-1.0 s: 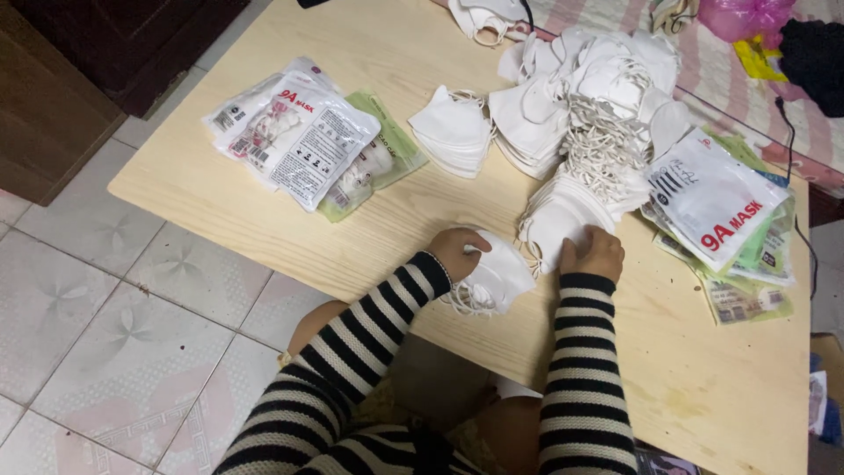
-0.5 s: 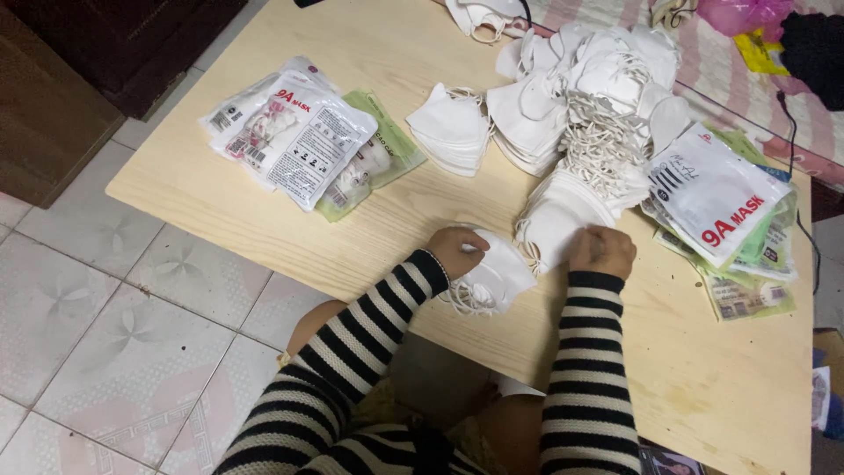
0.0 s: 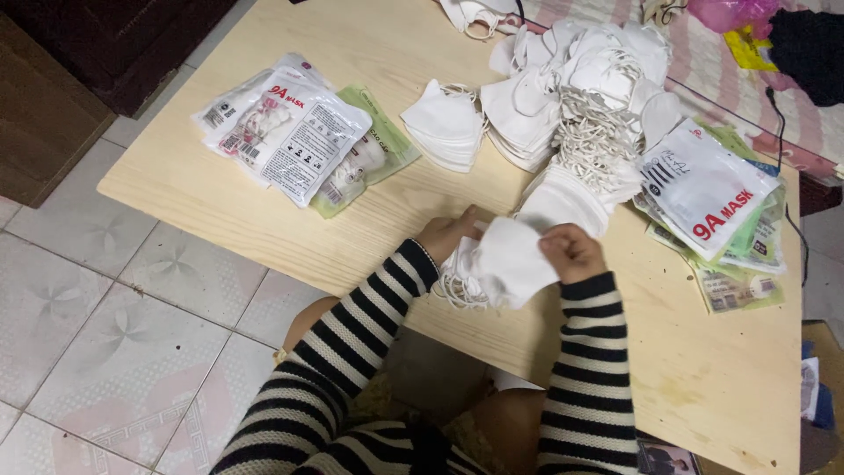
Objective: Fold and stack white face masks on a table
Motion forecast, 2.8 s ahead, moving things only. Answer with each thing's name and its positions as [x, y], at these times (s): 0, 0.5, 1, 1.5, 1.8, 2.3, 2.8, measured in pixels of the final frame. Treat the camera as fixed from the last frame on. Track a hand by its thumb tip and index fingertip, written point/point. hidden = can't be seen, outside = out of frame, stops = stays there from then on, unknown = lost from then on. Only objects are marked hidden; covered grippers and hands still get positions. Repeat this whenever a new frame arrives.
white folded face mask: [557, 210] [557, 210] [557, 223] [500, 253] [497, 255] stops
white folded face mask: hidden hidden hidden [563, 207] [563, 207] [563, 207] [581, 214]
left hand: [477, 209]/[480, 232] [480, 240]/[483, 236] [477, 220]/[485, 216] [473, 211]/[484, 215] [478, 214]/[488, 216] [475, 216]/[485, 220] [476, 221]/[486, 226]
right hand: [541, 239]/[544, 233] [559, 238]/[581, 219] [583, 230]/[590, 229] [530, 237]/[539, 229] [526, 227]/[533, 225] [573, 233]/[594, 221] [612, 223]/[614, 227]

